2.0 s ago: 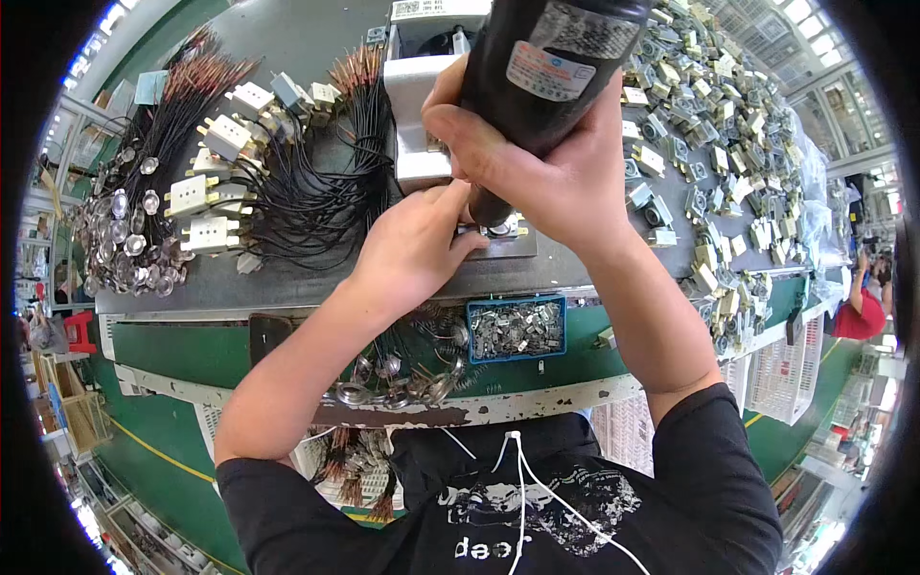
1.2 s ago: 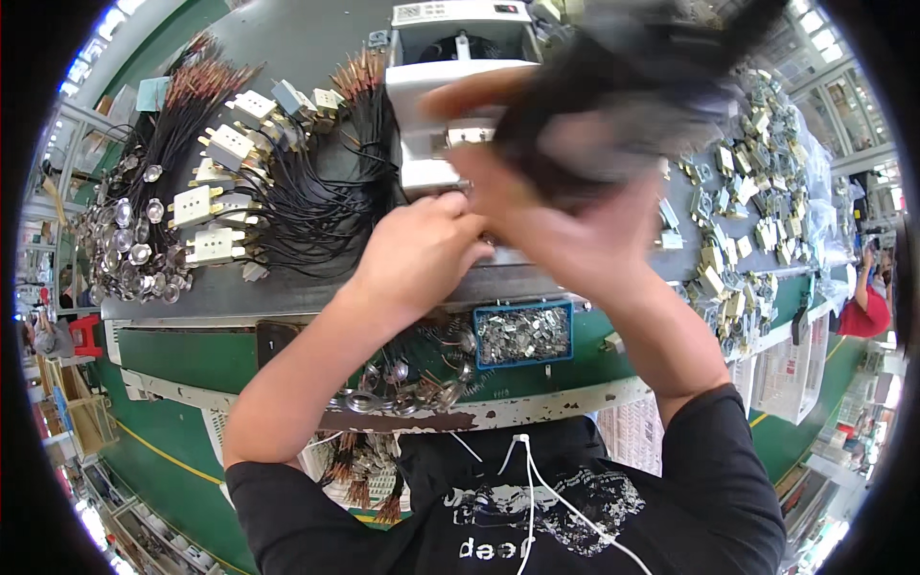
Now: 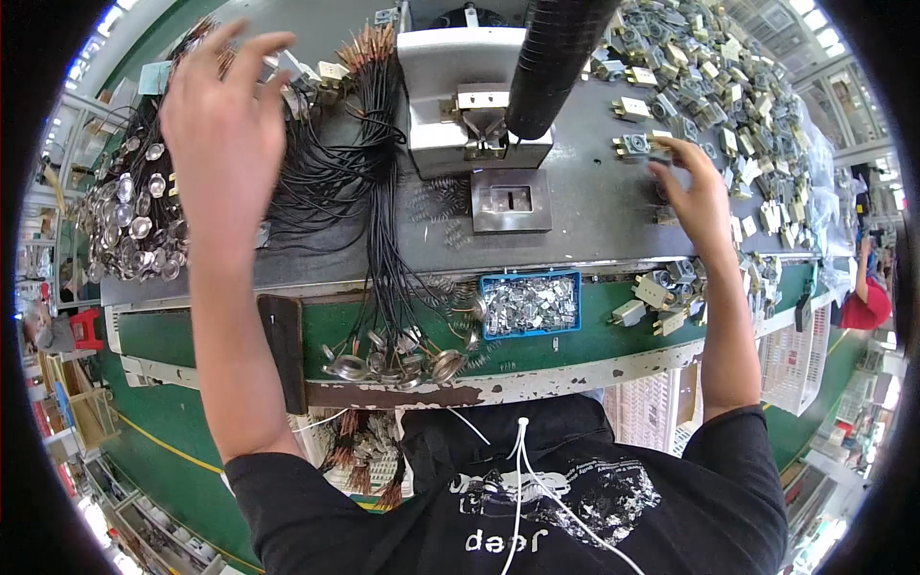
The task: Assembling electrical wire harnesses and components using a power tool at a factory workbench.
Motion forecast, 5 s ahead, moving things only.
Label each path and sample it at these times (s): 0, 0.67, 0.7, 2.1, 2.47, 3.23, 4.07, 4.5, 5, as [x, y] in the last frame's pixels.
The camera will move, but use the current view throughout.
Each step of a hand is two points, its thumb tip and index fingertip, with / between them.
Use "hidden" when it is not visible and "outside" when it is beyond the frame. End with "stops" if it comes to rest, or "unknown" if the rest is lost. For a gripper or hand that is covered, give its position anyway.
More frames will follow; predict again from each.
grey and cream thermostat switch: [663, 178] [540, 205] [535, 204] [514, 198] stops
black wire with metal disc: hidden hidden hidden [442, 296] [459, 272] [479, 337] [490, 320] [521, 250] [512, 251]
small coil spring: hidden [419, 211] [419, 211] [359, 178] hidden hidden hidden hidden hidden
left hand: [285, 76]/[287, 51] [407, 217]/[412, 208] [407, 216]/[412, 207] [359, 190]/[363, 148] [344, 269]/[355, 264] [373, 323]/[395, 307] [397, 327]/[435, 277] [393, 302]/[420, 282] [401, 284]/[405, 269]
right hand: [659, 170]/[656, 140] [551, 231]/[536, 181] [546, 228]/[530, 181] [440, 305]/[451, 286] [462, 293]/[466, 270] [481, 336]/[434, 323] [499, 321]/[477, 287] [515, 259]/[526, 238] [506, 267]/[497, 242]

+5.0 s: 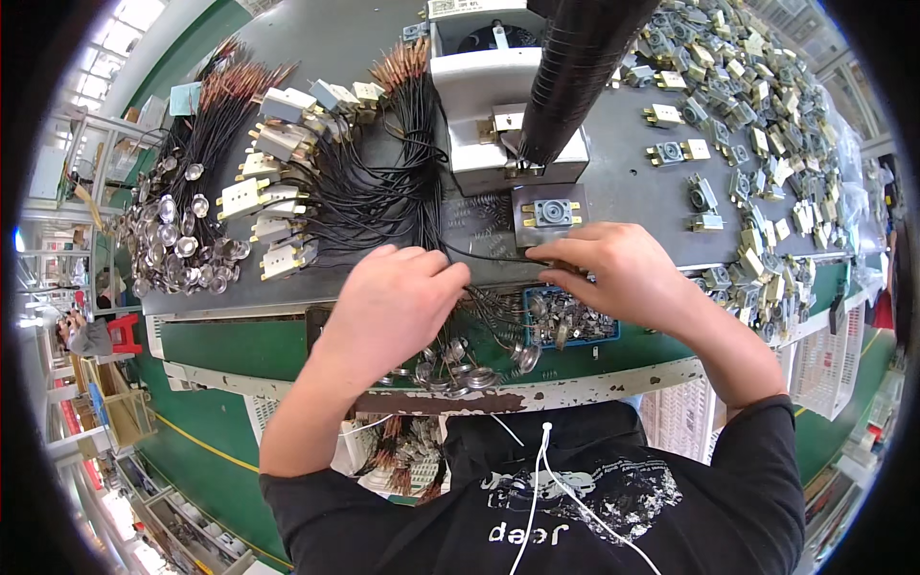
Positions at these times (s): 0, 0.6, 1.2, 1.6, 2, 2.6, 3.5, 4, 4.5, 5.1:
black wire with metal disc: [553, 264] [583, 249] [572, 260] [605, 269] [607, 266] [610, 262] [604, 257] [607, 229] [560, 244] [561, 258]
black wire with metal disc: hidden [575, 284] [563, 270] [560, 271] [555, 271] [556, 276] hidden hidden hidden hidden
left hand: [449, 297]/[452, 284] [455, 217]/[455, 199] [492, 219]/[493, 200] [547, 224]/[545, 210] [541, 221]/[543, 210] [535, 218]/[546, 207] [507, 326]/[522, 311] [520, 257]/[535, 243] [500, 260]/[513, 248] [529, 271]/[512, 257]
right hand: [549, 280]/[540, 256] [569, 271]/[560, 252] [582, 272]/[552, 255] [589, 288]/[577, 253] [596, 285]/[587, 249] [599, 282]/[590, 245] [598, 272]/[584, 217] [595, 250]/[588, 212] [568, 235]/[547, 230] [566, 274]/[544, 240]

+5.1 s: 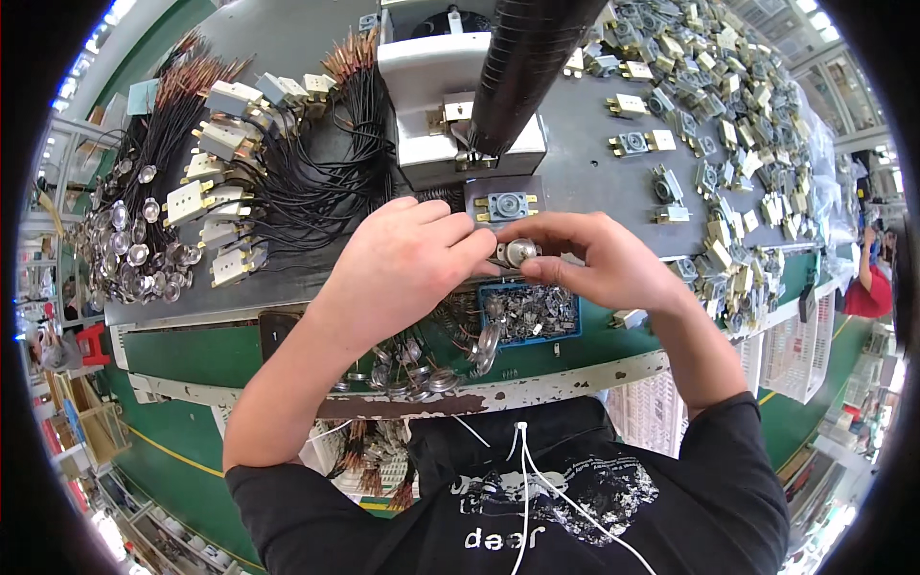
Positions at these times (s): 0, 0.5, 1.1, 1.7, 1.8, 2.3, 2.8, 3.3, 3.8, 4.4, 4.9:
black electric screwdriver: [529, 69] [529, 69] [529, 69] [648, 34] [648, 27] [622, 11] [597, 3] [599, 25] [668, 82] [668, 89] [646, 92]
black wire with metal disc: [519, 253] [527, 250] [517, 203] [505, 202] stops
left hand: [485, 268]/[467, 253] [495, 273]/[478, 254] [492, 223]/[504, 191] stops
right hand: [525, 270]/[501, 234] [527, 275]/[501, 235] outside outside outside outside [426, 5]/outside [479, 7]/outside [578, 60]/[583, 46] [588, 74]/outside [556, 74]/outside

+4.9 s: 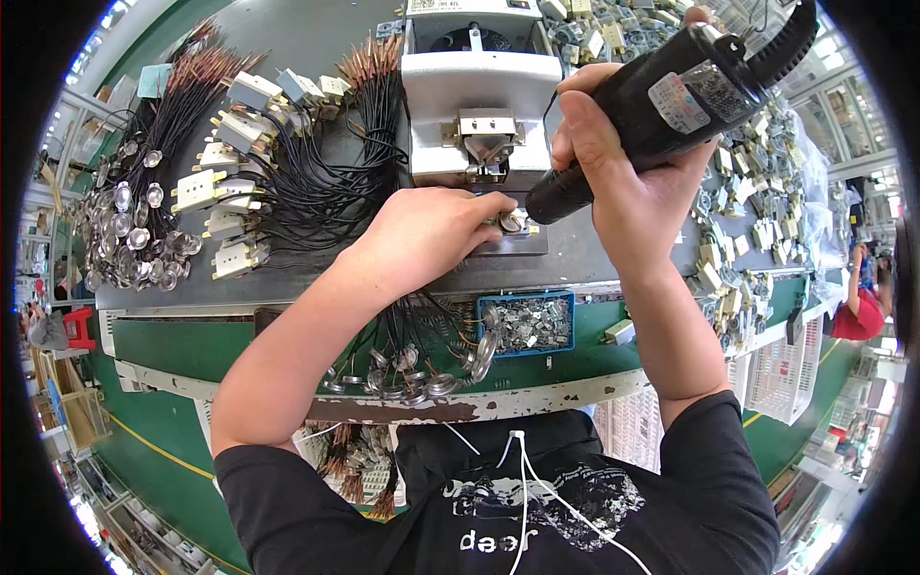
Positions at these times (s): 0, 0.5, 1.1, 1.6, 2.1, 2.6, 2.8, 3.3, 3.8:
black electric screwdriver: [647, 118] [676, 126] [675, 134] [662, 120] [653, 129] [639, 116] [738, 152] [635, 53] [560, 21]
left hand: [492, 236]/[500, 208] [495, 236]/[503, 207] [498, 236]/[504, 207] [495, 236]/[500, 208] [492, 236]/[501, 208] [488, 239]/[496, 209] [520, 308]/[522, 301] [524, 329]/[527, 319] [517, 329]/[520, 326]
right hand: [567, 98]/[687, 17] [619, 96]/[730, 28] [595, 111]/[720, 37] [581, 104]/[679, 14] [553, 111]/[567, 82] [559, 112]/[565, 74] [765, 103]/[709, 43] [562, 12]/[573, 2] outside

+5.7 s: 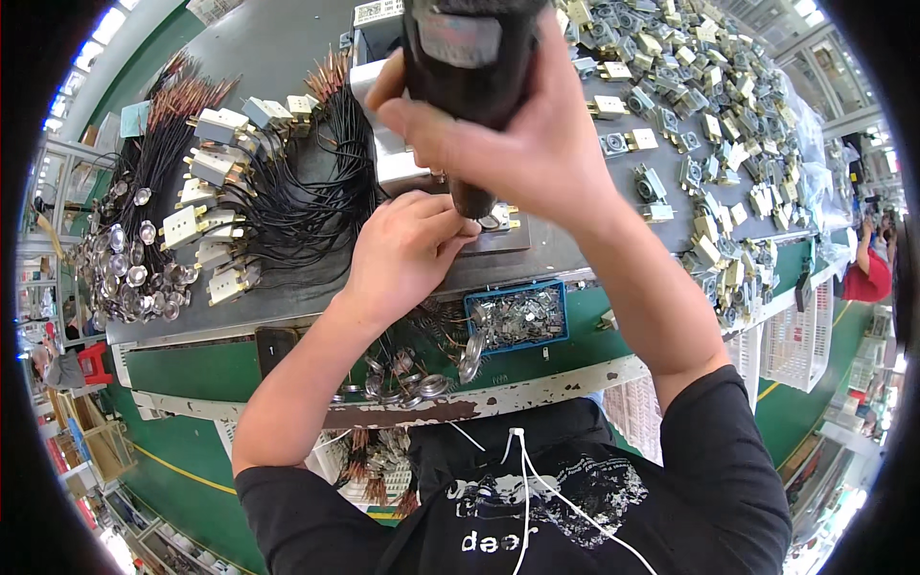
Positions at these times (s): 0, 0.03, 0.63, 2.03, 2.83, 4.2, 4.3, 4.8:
black electric screwdriver: [469, 79] [459, 75] [522, 94] [577, 57] stops
grey and cream thermostat switch: [497, 218] [497, 218] [497, 218] [250, 286] [251, 295] stops
grey and cream thermostat switch: [614, 144] [614, 144] [614, 144] [614, 144] [591, 202] [507, 218] [507, 222] [488, 218]
left hand: [466, 241]/[461, 231] [468, 242]/[463, 229] [473, 235]/[456, 211] [236, 293]/[227, 282] [393, 248]/[390, 235] [351, 235]/[349, 214] [341, 234]/[338, 213] [340, 242]/[335, 222]
right hand: [392, 108]/[404, 14] [381, 114]/outside [415, 137]/[419, 108] [663, 145]/[721, 121] [593, 227]/[599, 179] [530, 243]/[509, 223] [524, 240]/[508, 217] [499, 243]/[487, 220]

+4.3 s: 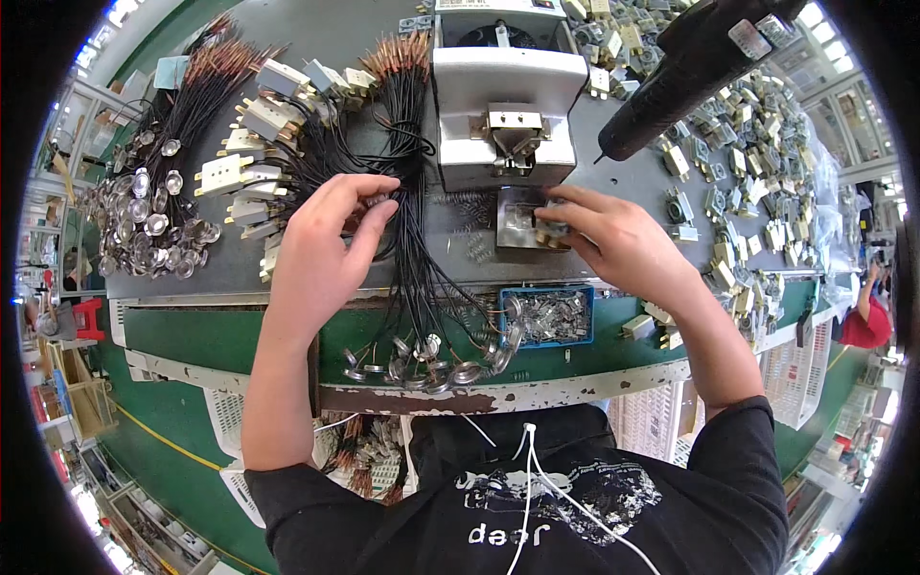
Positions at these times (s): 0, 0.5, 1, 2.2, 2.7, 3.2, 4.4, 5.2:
grey and cream thermostat switch: [551, 223] [533, 217] stops
black wire with metal disc: hidden hidden [491, 314] [544, 271] [593, 289] [594, 283] [596, 272] [597, 269]
left hand: [390, 209]/[389, 187] [388, 217]/[385, 196] [408, 299]/[432, 277] [446, 207]/[445, 188] [528, 223]/[529, 213] stops
right hand: [564, 242]/[553, 218] [541, 242]/[534, 218] [470, 302]/[461, 288] [557, 280]/[537, 247] [576, 303]/[574, 272] [581, 298]/[584, 266] [585, 288]/[588, 257] [583, 287]/[586, 255]

